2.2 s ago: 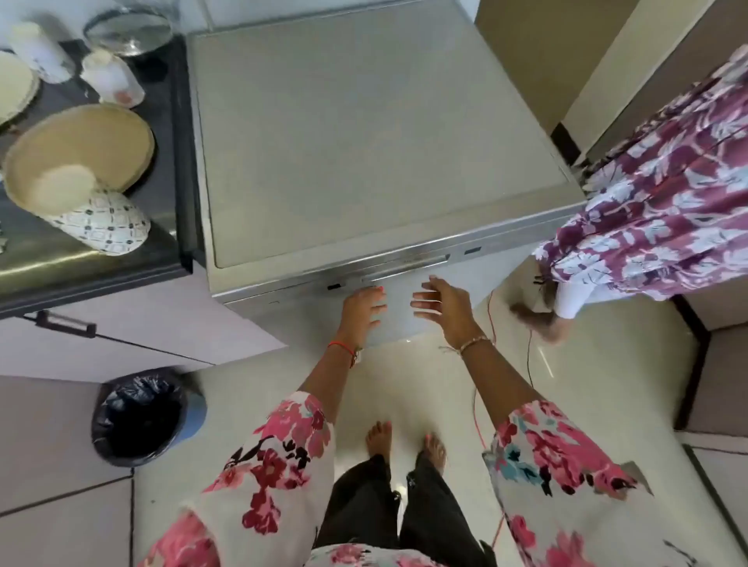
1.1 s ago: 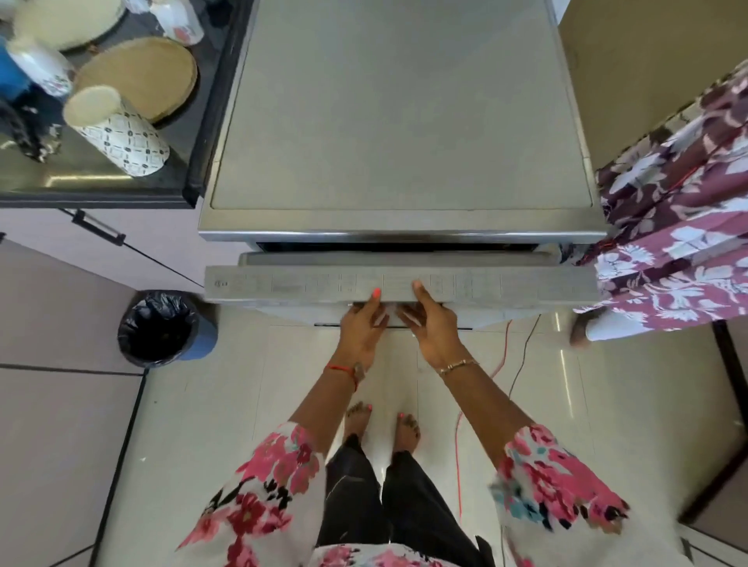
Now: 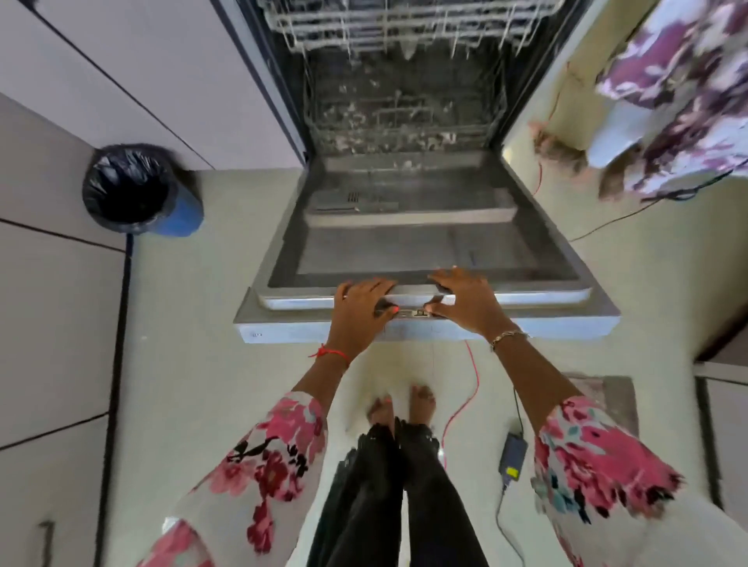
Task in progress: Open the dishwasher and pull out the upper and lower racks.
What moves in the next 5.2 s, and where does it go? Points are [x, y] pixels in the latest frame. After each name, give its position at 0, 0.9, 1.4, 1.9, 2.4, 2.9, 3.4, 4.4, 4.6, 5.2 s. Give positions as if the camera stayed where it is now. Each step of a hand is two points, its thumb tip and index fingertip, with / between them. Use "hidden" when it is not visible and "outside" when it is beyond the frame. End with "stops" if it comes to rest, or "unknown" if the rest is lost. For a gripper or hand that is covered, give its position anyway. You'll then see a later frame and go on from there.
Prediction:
steel dishwasher door: [415, 240] [410, 268] [408, 262] stops
lower wire dishwasher rack: [403, 108] [403, 108] [403, 108] [403, 108] [403, 108] [405, 94] [407, 136] [408, 225] stops
left hand: [396, 306]/[393, 283] [380, 367]/[393, 349] [390, 345]/[392, 327] [401, 208]/[393, 228] [385, 147]/[381, 142] [379, 126]/[383, 123] [379, 212]/[383, 209] [377, 321]/[387, 316] [378, 319]/[387, 313] [388, 99]/[389, 92]
right hand: [423, 305]/[428, 273] [415, 366]/[413, 344] [415, 343]/[415, 329] [434, 211]/[442, 222] [438, 135]/[439, 135] [426, 125]/[424, 127] [430, 210]/[429, 214] [438, 321]/[430, 318] [437, 321]/[430, 317] [446, 84]/[440, 82]

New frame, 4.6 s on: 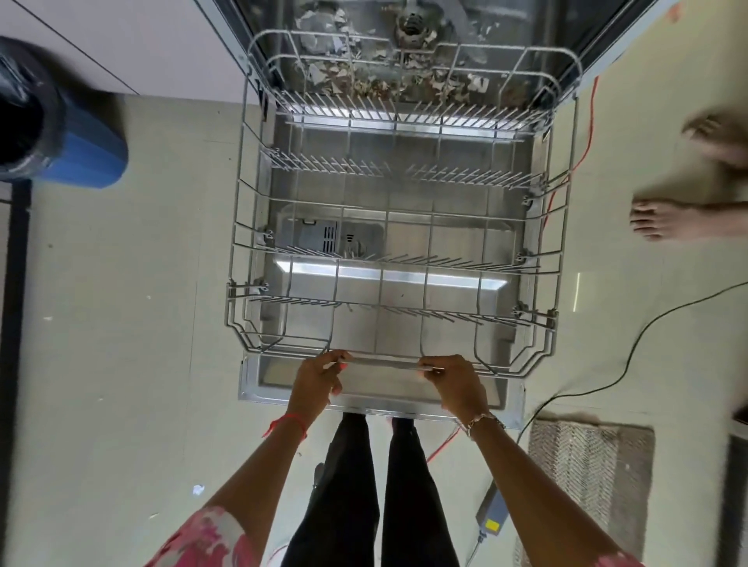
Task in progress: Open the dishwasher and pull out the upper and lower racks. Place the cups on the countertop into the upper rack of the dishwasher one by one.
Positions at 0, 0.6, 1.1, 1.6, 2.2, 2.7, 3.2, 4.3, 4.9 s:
upper wire dishwasher rack: outside outside outside outside [414, 132] [414, 143] [413, 139] [484, 131] [484, 131]
left hand: [337, 364]/[352, 357] outside outside outside [333, 424]/[353, 409] [319, 441]/[350, 436] [285, 471]/[296, 437] unknown
right hand: [423, 371]/[415, 363] outside outside outside [476, 426]/[473, 409] [469, 449]/[464, 444] [486, 449]/[461, 446] unknown

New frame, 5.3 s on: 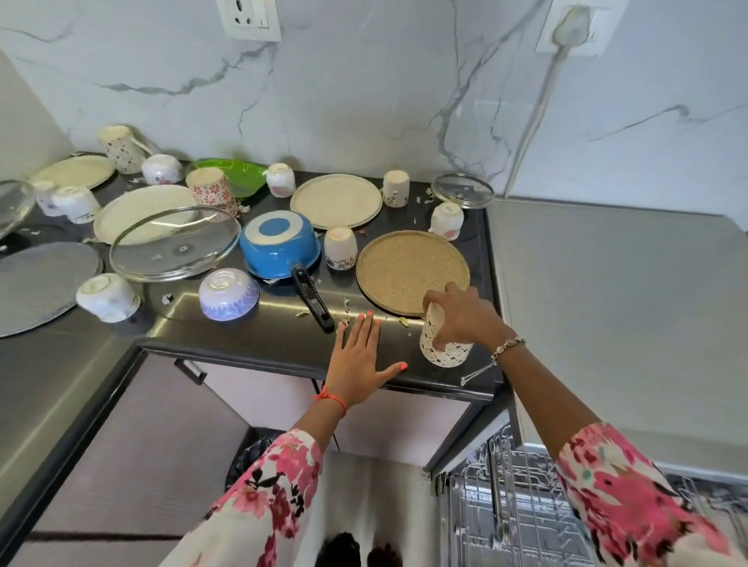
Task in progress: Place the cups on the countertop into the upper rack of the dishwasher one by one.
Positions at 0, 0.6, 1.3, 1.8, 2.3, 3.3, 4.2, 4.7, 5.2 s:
white mug with black lattice pattern: [444, 337] [458, 529] outside outside outside hidden hidden hidden hidden
left hand: [405, 360]/[374, 316] [405, 561]/[384, 497] outside outside outside outside [141, 237]/[147, 234] [126, 261]/[123, 254] [123, 252]/[125, 255]
right hand: [435, 344]/[427, 306] [446, 535]/[441, 467] outside outside outside outside [229, 198]/[244, 207] [181, 182]/[199, 156] [189, 196]/[194, 172]

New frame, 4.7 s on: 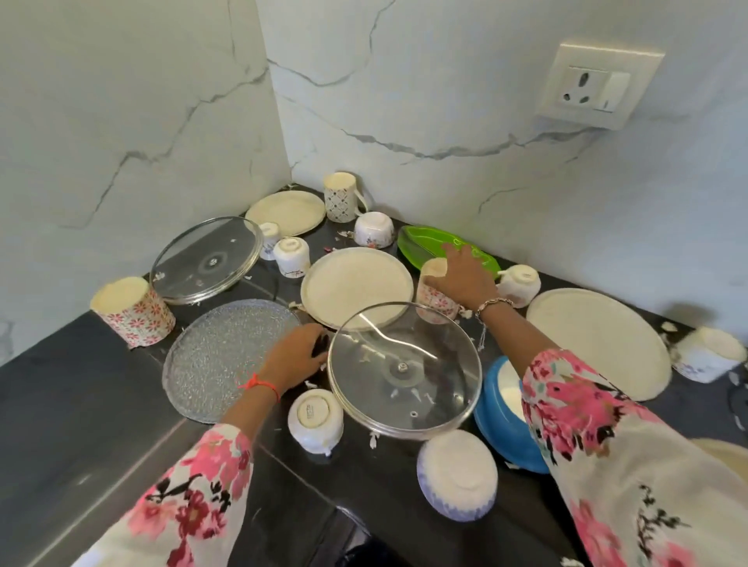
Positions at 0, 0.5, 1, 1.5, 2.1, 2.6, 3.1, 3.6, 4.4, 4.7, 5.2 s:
pink floral mug: [437, 291] [439, 291] [449, 283] [486, 560] outside hidden hidden outside outside outside outside
left hand: [333, 354]/[328, 339] [340, 355]/[326, 336] [310, 359]/[305, 337] outside/[313, 547] outside unknown
right hand: [422, 279]/[445, 247] [420, 293]/[429, 260] [432, 282]/[433, 235] [456, 560]/[454, 463] outside unknown

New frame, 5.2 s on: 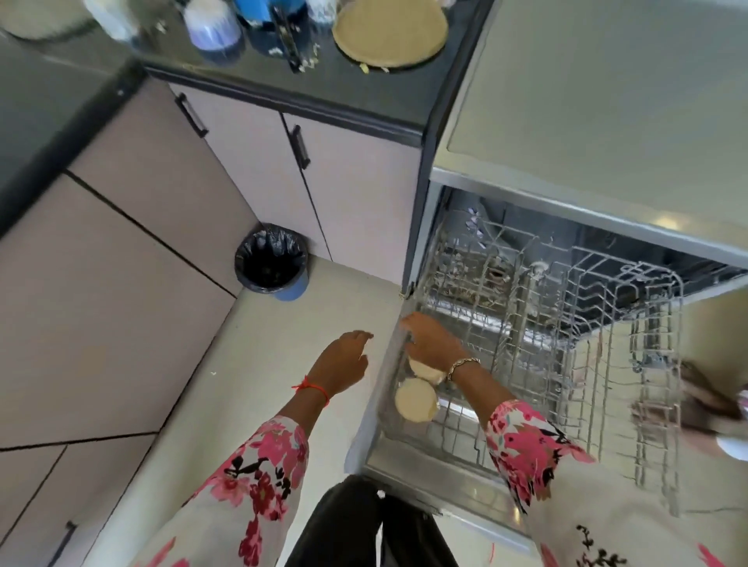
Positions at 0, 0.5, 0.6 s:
left hand: [362, 351]/[370, 328] [229, 236]/[241, 225] [211, 211]/[224, 195]
right hand: [412, 341]/[404, 328] [306, 241]/[303, 242] [290, 211]/[291, 215]

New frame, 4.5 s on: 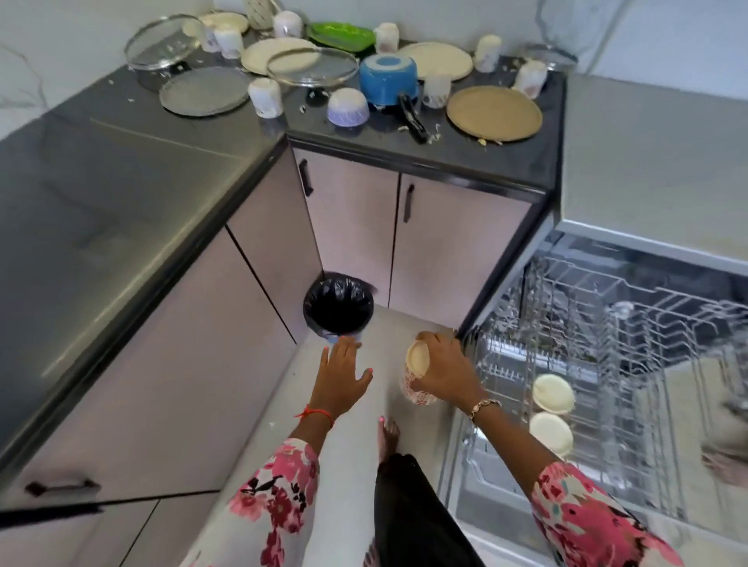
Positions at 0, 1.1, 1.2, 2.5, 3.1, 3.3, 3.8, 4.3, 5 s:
pink floral mug: [420, 374] [597, 355] [585, 349] [550, 345] [549, 349] [551, 351] [558, 350] [558, 350] hidden
left hand: [372, 367]/[359, 342] [536, 370]/[527, 344] [536, 365]/[525, 340] [533, 367]/[525, 340] [525, 369]/[518, 341] [526, 369]/[518, 342] [515, 353]/[508, 337] [378, 287]/[375, 281] [244, 106]/[242, 102]
right hand: [409, 381]/[418, 337] [582, 350]/[616, 332] [570, 341]/[603, 325] [559, 363]/[551, 327] [543, 366]/[559, 337] [549, 360]/[561, 340] [563, 341]/[566, 327] [434, 283]/[437, 289] [305, 68]/[312, 77]

